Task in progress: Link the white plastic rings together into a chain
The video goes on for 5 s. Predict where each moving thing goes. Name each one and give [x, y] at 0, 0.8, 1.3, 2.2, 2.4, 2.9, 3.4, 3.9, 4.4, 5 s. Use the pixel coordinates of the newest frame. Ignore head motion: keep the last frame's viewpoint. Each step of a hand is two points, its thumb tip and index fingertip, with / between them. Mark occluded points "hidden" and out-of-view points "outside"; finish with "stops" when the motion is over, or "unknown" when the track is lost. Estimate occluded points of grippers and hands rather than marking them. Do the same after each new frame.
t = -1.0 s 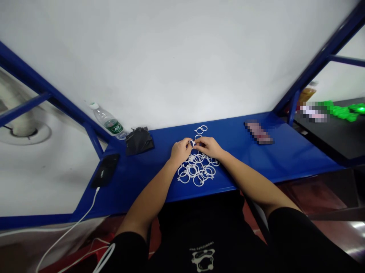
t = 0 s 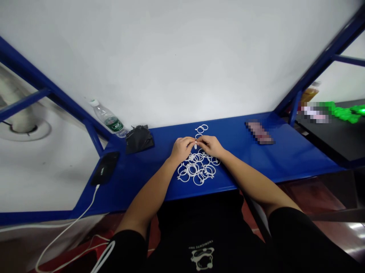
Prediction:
white plastic ring: [196, 145] [204, 139] [212, 136] stops
white plastic ring: hidden [182, 153] [180, 151] [185, 142] [190, 143] [194, 145] [199, 135] [194, 134] stops
white plastic ring: hidden hidden hidden hidden hidden hidden [187, 156] [187, 156] [189, 154] [191, 144]
left hand: [194, 142]/[196, 143] [184, 148]/[184, 147] [181, 146]/[181, 144] [181, 141]/[185, 137] [186, 141]/[190, 138] [194, 143]/[194, 143] [188, 144]/[191, 140] [188, 152]/[190, 154] [190, 151]/[191, 153] [188, 143]/[191, 140]
right hand: [197, 143]/[196, 144] [199, 139]/[199, 140] [198, 143]/[197, 142] [195, 147]/[193, 143] [193, 148]/[193, 144] [196, 142]/[195, 143] [200, 136]/[197, 134] [199, 139]/[196, 139] stops

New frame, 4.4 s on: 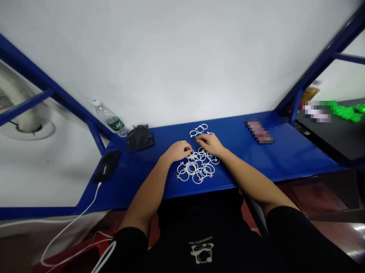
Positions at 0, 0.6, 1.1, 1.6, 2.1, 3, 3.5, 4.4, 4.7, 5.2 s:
white plastic ring: [189, 153] [190, 144] [193, 146] [195, 147] [203, 132] hidden hidden hidden hidden hidden
white plastic ring: hidden hidden hidden hidden [190, 152] [189, 142] [194, 146] [199, 135] [199, 136] hidden
left hand: [190, 150]/[191, 152] [188, 143]/[191, 140] [194, 143]/[194, 142] [193, 143]/[194, 144] [189, 151]/[191, 150] [189, 141]/[191, 136] [196, 147]/[196, 140] [199, 153]/[199, 149] [196, 153]/[199, 151] [196, 147]/[196, 146]
right hand: [197, 141]/[196, 141] [195, 143]/[193, 140] [196, 142]/[195, 143] [196, 142]/[194, 144] [203, 132]/[202, 132] [195, 142]/[193, 141] [196, 142]/[194, 142] [199, 137]/[197, 136] [202, 149]/[199, 148] [199, 142]/[198, 144]

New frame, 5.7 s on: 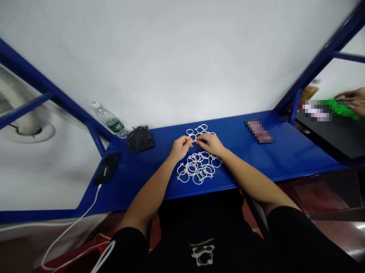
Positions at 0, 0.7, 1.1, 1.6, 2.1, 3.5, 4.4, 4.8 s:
white plastic ring: hidden hidden hidden [198, 154] [196, 146] stops
left hand: [192, 139]/[191, 141] [193, 144]/[193, 144] [193, 143]/[194, 142] [200, 153]/[200, 154] [195, 144]/[195, 143] [192, 141]/[193, 139] [194, 143]/[194, 142] [194, 144]/[194, 144]

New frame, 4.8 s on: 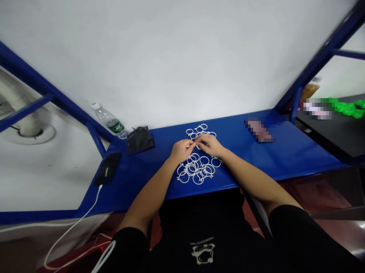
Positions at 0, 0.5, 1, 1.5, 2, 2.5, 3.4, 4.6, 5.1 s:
white plastic ring: [197, 145] [203, 134] hidden hidden hidden hidden hidden hidden hidden
white plastic ring: hidden hidden hidden hidden [195, 157] [195, 155] [197, 147] [194, 142] hidden
white plastic ring: hidden [204, 160] [204, 160] [204, 160] [204, 160] [204, 160] [204, 160] [204, 159] [201, 147]
left hand: [194, 144]/[194, 145] [187, 140]/[191, 138] [192, 143]/[195, 138] [193, 143]/[193, 141] [188, 140]/[190, 138] [192, 145]/[193, 142] [194, 143]/[193, 148] [196, 153]/[194, 154] [195, 149]/[197, 147]
right hand: [197, 143]/[195, 145] [202, 136]/[200, 134] [195, 143]/[193, 142] [197, 143]/[192, 144] [198, 140]/[195, 140] [195, 154]/[194, 153] [196, 143]/[196, 145] [202, 158]/[200, 155] [202, 143]/[202, 144]

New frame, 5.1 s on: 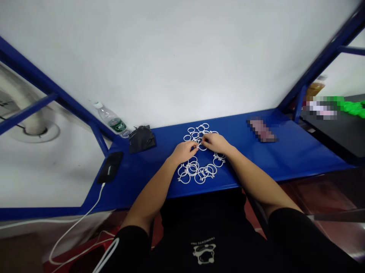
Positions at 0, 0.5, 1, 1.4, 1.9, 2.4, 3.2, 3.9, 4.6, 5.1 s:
white plastic ring: [202, 146] [199, 141] [199, 145] [199, 144] [201, 138] [200, 141] hidden hidden hidden hidden
white plastic ring: hidden hidden hidden hidden [217, 157] [216, 148] [209, 149] [202, 147] [203, 136] [204, 134]
left hand: [197, 149]/[198, 146] [196, 142]/[197, 142] [195, 144]/[196, 145] [196, 144]/[197, 145] [195, 143]/[197, 138] [198, 147]/[199, 144] [198, 149]/[200, 145] [199, 147]/[199, 148] [196, 144]/[198, 138] [199, 148]/[200, 143]
right hand: [203, 142]/[204, 143] [199, 141]/[199, 141] [198, 144]/[195, 143] [199, 144]/[196, 143] [201, 139]/[196, 134] [215, 150]/[213, 145] [207, 146]/[206, 146] [200, 146]/[200, 148] [203, 136]/[203, 137] [214, 153]/[212, 152]

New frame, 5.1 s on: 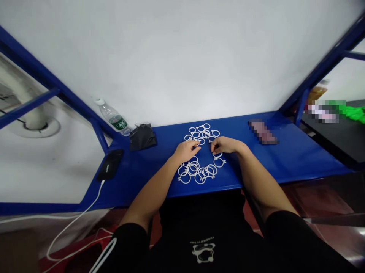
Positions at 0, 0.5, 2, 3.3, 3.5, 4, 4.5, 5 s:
white plastic ring: [217, 153] [204, 144] [201, 141] hidden hidden hidden hidden hidden
white plastic ring: [218, 162] [218, 162] [218, 162] [204, 144] [201, 142] [201, 142] [202, 143] [208, 135]
left hand: [199, 148]/[200, 144] [199, 145]/[201, 142] [197, 144]/[201, 137] [201, 149]/[204, 145] [198, 143]/[198, 140] [198, 143]/[199, 143] [199, 144]/[200, 144] [195, 156]/[196, 154]
right hand: [215, 154]/[213, 153] [203, 142]/[203, 143] [200, 142]/[200, 140] [205, 143]/[202, 141] [204, 142]/[201, 140] [198, 146]/[198, 141] [199, 148]/[199, 145] [204, 136]/[206, 133]

